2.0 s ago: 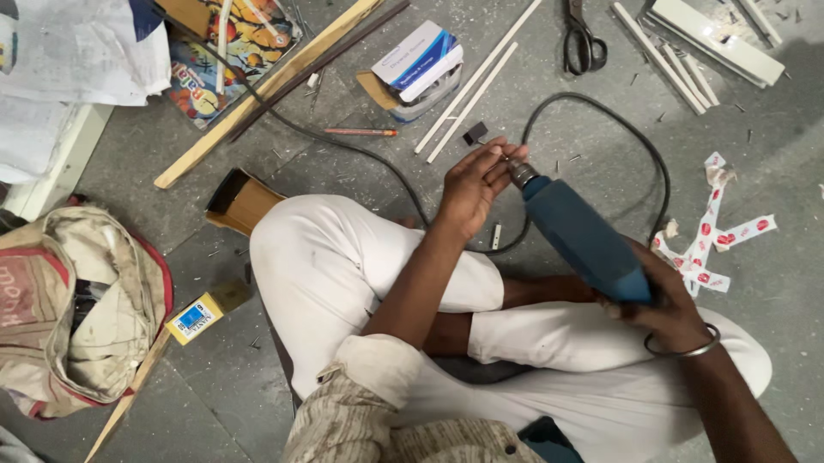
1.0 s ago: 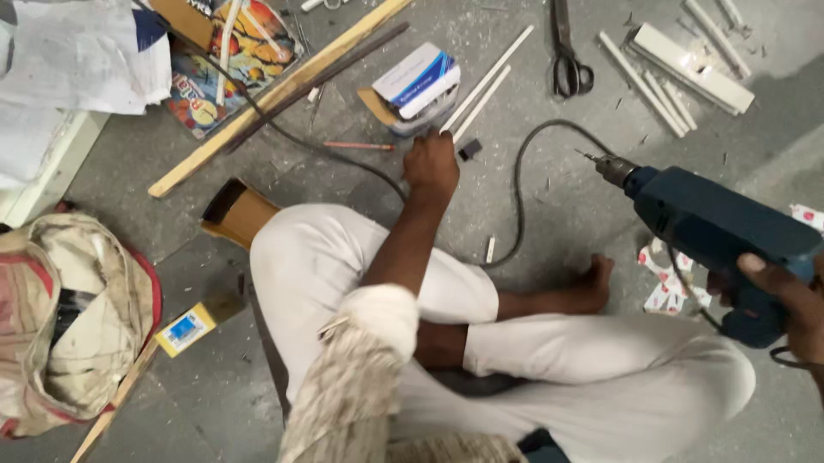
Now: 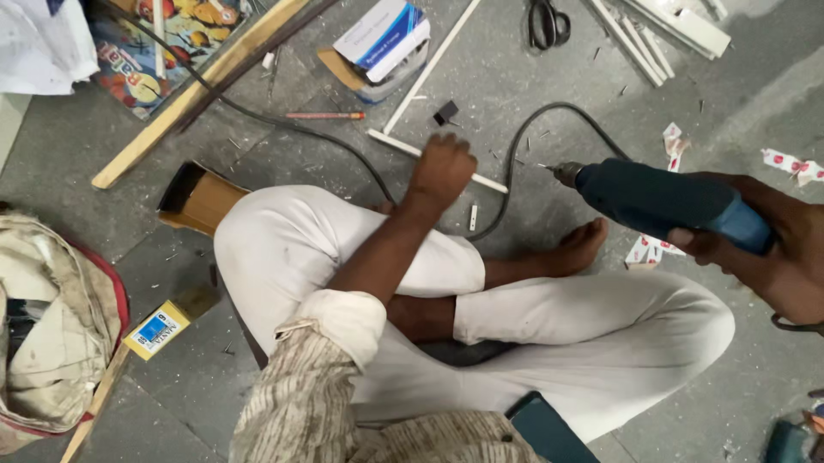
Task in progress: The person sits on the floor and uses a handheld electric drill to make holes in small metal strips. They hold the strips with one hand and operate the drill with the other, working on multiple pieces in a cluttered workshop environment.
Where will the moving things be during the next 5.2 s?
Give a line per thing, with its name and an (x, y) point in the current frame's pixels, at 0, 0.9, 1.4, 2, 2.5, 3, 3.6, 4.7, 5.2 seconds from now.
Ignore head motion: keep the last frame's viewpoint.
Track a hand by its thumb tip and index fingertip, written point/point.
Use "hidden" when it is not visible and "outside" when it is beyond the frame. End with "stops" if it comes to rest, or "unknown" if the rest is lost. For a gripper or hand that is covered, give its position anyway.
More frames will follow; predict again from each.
blue corded electric drill: (663, 206) (557, 175) (545, 170) (553, 169) (548, 162) (548, 168) (537, 173) (545, 171) (544, 172)
thin white strip: (438, 161) (427, 168) (424, 170) (426, 169) (428, 167) (427, 166) (423, 167) stops
left hand: (457, 168)/(459, 170) (454, 164)/(458, 165) (456, 165)/(462, 168) (453, 169)/(459, 171) (457, 166)/(461, 168) (460, 165)/(463, 166) (458, 165)/(464, 167) (462, 168)/(465, 171) (469, 177)/(488, 173)
right hand: (674, 238)/(698, 186) (562, 192)/(595, 165) (552, 192)/(587, 165) (561, 190)/(598, 169) (555, 184)/(591, 162) (554, 200)/(571, 154) (543, 206)/(548, 150) (550, 197)/(582, 167) (547, 203)/(573, 157)

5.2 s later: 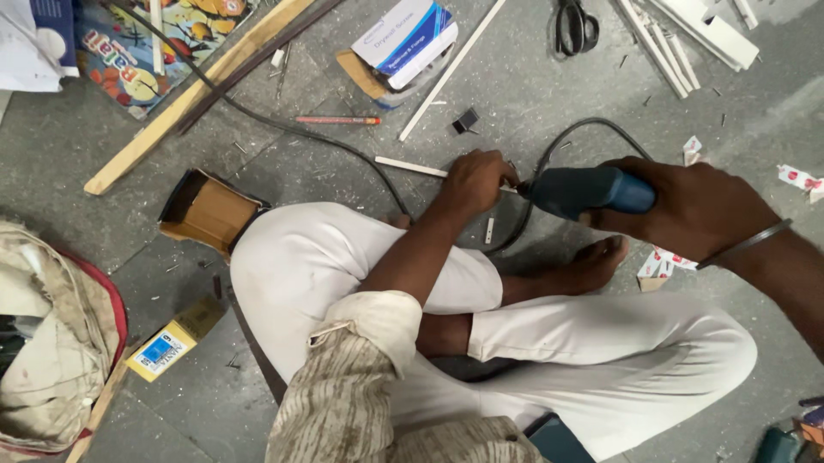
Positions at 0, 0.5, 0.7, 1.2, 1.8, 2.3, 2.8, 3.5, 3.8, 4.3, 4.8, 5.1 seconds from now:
blue corded electric drill: (587, 192) (595, 193) (593, 192) (589, 194) (570, 205) (564, 197) (574, 196) (586, 192) (589, 191) (589, 191) (585, 189) (576, 196)
right hand: (591, 227)/(618, 176) (601, 223)/(638, 174) (596, 223)/(636, 176) (587, 223)/(622, 172) (580, 241)/(599, 185) (575, 233)/(597, 193) (583, 232)/(612, 186) (592, 223)/(633, 181) (600, 219)/(638, 185) (600, 216)/(632, 181) (592, 220)/(619, 180) (591, 232)/(607, 187)

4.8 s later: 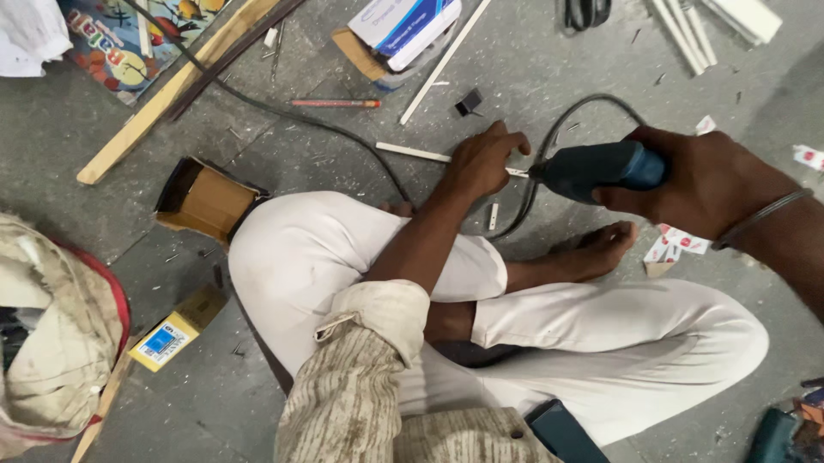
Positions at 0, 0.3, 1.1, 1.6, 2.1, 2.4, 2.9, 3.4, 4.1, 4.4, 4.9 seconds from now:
blue corded electric drill: (595, 170) (585, 177) (580, 178) (590, 171) (598, 168) (598, 165) (590, 163) stops
right hand: (602, 203)/(631, 159) (601, 215)/(618, 166) (596, 217)/(619, 166) (594, 203)/(633, 177) (603, 198)/(646, 149) (607, 194)/(648, 157) (585, 189)/(617, 145) (585, 192)/(620, 141) (591, 187)/(627, 144) stops

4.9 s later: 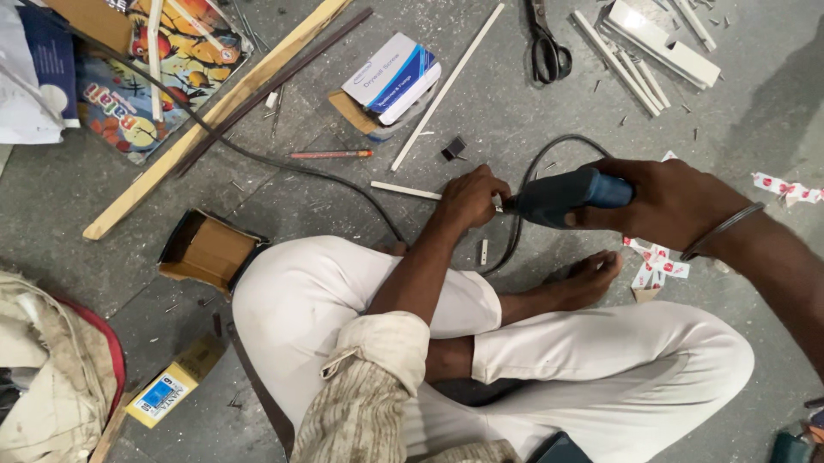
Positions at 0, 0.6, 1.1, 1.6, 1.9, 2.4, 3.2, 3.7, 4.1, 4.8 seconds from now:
thin white strip: (439, 197) (438, 197) (440, 194) (418, 175) (423, 172) (420, 176) (425, 170) (421, 174) (409, 187) (427, 183)
left hand: (488, 208)/(507, 200) (487, 208)/(505, 200) (485, 207)/(500, 191) (467, 185)/(489, 174) (472, 178)/(493, 172) (469, 181)/(486, 174) (479, 185)/(494, 172) (475, 184)/(491, 178) (472, 187)/(489, 180) (472, 193)/(493, 185)
right hand: (568, 223)/(599, 180) (568, 226)/(595, 185) (573, 233)/(590, 201) (559, 230)/(578, 190) (563, 240)/(584, 197) (556, 225)/(582, 194) (558, 230)/(584, 199) (562, 234)/(582, 197) (560, 230)/(575, 197) (565, 210)/(588, 178)

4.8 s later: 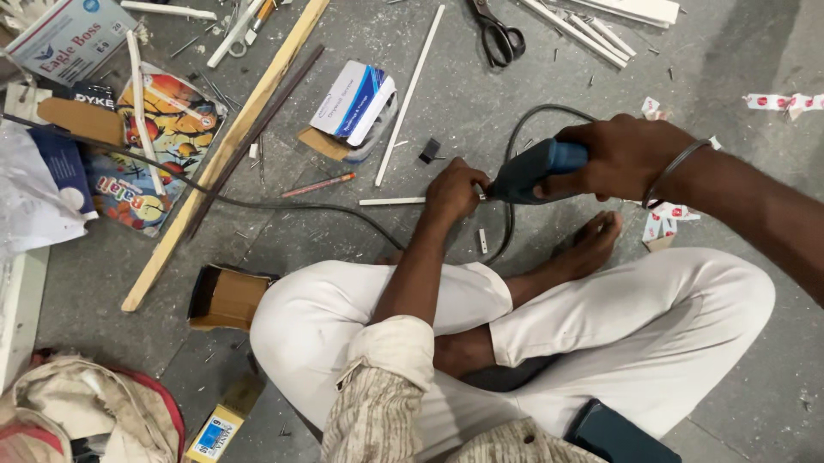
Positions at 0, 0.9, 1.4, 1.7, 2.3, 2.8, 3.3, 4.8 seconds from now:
blue corded electric drill: (536, 170) (518, 188) (513, 187) (513, 187) (521, 182) (520, 192) (528, 183) (516, 185)
right hand: (538, 197)/(560, 160) (526, 214)/(542, 181) (525, 213)/(543, 181) (524, 214)/(539, 176) (526, 208)/(538, 173) (524, 217)/(536, 172) (535, 208)/(557, 161) (522, 210)/(534, 171)

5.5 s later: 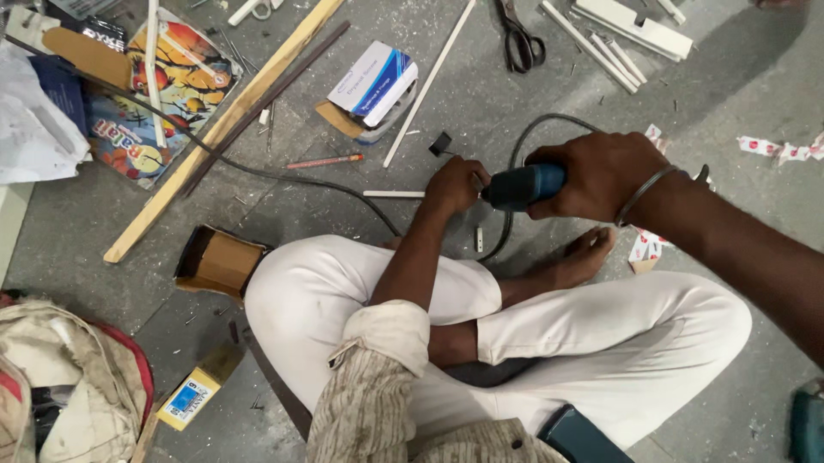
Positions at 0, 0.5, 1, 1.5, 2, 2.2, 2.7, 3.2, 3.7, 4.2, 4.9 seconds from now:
blue corded electric drill: (524, 186) (524, 187) (536, 175) (545, 178) (575, 197) (601, 206) (580, 195) (549, 207) (517, 208) (521, 194) (535, 199)
thin white strip: (424, 194) (423, 190) (422, 182) stops
left hand: (471, 191)/(482, 184) (470, 190)/(480, 183) (473, 188)/(483, 174) (471, 189)/(484, 176) (464, 177)/(481, 174) (459, 172)/(485, 165) (468, 141)/(479, 158) (451, 143)/(469, 151) (461, 136)/(476, 146) (489, 137)/(486, 128) (498, 146)/(481, 138)
right hand: (531, 218)/(534, 177) (528, 214)/(547, 179) (534, 209)/(554, 174) (545, 209)/(562, 173) (585, 231)/(590, 179) (613, 242)/(617, 186) (581, 241)/(597, 183) (557, 250)/(565, 187) (547, 259)/(552, 191) (548, 217)/(525, 186) (615, 254)/(623, 234)

